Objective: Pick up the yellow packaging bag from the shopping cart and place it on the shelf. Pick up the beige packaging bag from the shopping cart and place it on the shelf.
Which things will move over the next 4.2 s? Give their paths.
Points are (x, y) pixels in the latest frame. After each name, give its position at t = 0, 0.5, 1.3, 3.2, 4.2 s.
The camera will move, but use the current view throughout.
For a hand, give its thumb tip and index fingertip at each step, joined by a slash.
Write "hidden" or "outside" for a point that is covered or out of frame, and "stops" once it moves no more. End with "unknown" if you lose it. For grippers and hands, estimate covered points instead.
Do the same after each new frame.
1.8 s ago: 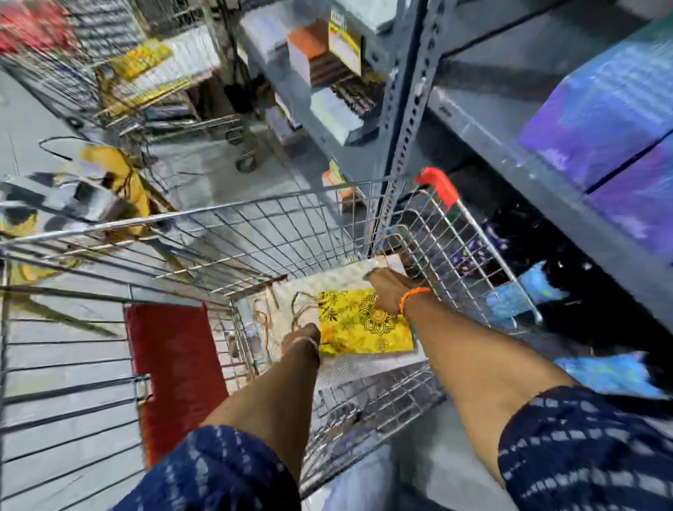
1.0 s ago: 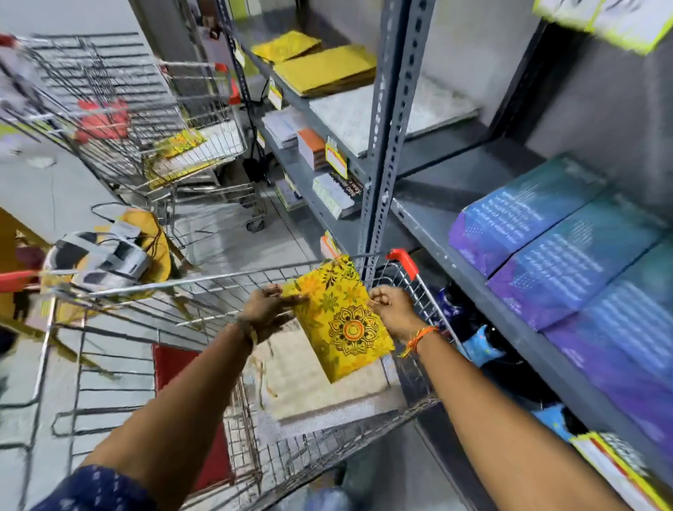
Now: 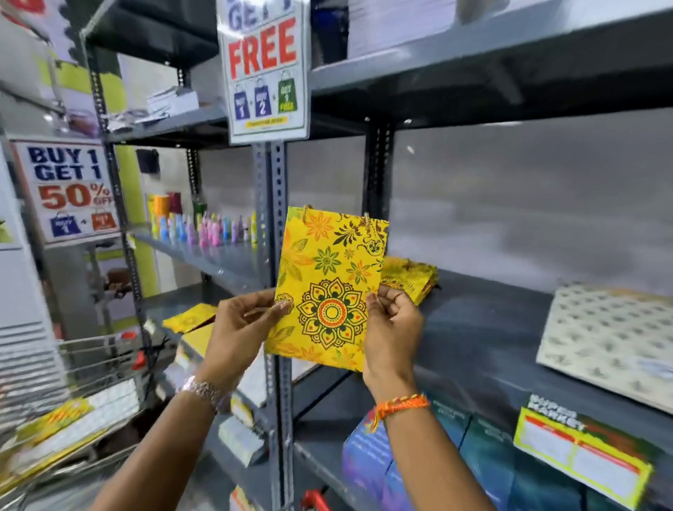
yellow floral paper bag: (328, 289) (385, 267) (409, 279) stops
beige patterned paper bag: (615, 342) (615, 342) (615, 342) outside (327, 343)
left hand: (287, 307)/(290, 297) (349, 272)/(349, 270) (316, 260)/(318, 254) outside (262, 338)/(269, 325)
right hand: (369, 295)/(373, 291) (416, 275)/(423, 274) (395, 220)/(412, 216) outside (402, 373)/(406, 363)

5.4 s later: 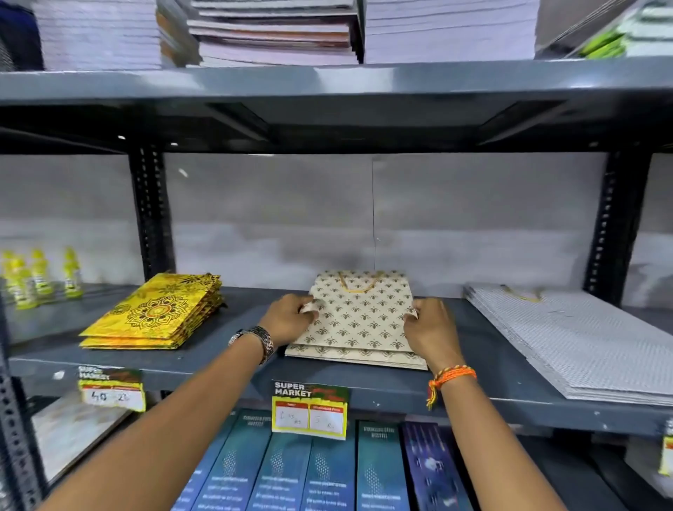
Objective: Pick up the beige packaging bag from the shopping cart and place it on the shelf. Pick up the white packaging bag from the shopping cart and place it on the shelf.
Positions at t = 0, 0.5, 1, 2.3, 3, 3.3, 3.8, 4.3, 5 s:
beige patterned paper bag: (357, 312) (353, 312) (377, 314) stops
white dotted paper bag: outside outside outside outside outside outside (250, 309) (533, 307) (629, 342)
left hand: (316, 310)/(315, 294) (297, 309)/(291, 284) outside unknown
right hand: (412, 322)/(415, 328) (389, 295)/(395, 284) (61, 473)/(30, 455) outside outside (135, 445)/(133, 439) (360, 347)/(365, 315) (617, 315)/(626, 318) outside

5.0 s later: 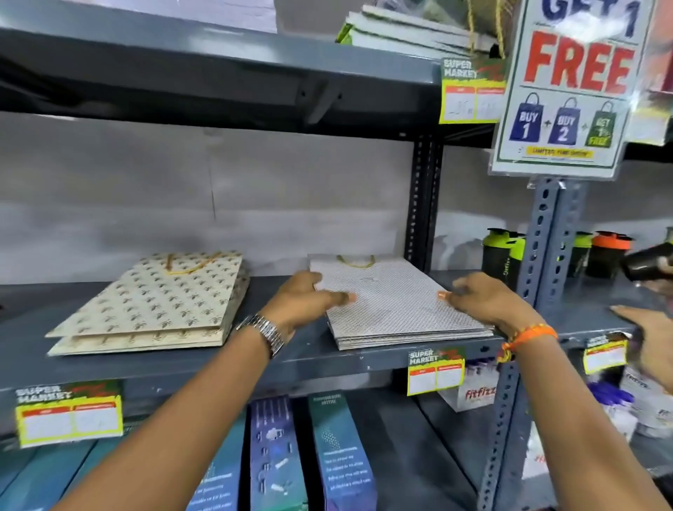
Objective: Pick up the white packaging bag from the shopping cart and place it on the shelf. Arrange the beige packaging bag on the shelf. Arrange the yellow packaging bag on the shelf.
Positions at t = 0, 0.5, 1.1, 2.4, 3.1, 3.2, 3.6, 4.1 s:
beige patterned paper bag: (160, 295) (160, 295) (160, 295) (168, 299) (181, 295) stops
white dotted paper bag: (389, 296) (390, 294) (389, 299) (354, 292) hidden hidden hidden hidden
left hand: (361, 297)/(330, 282) (360, 339)/(346, 300) (349, 337)/(347, 312) (79, 351)/(95, 313) outside outside outside outside
right hand: (436, 295)/(453, 305) (452, 331)/(461, 305) (452, 333)/(449, 307) (223, 340)/(209, 317) outside outside outside outside

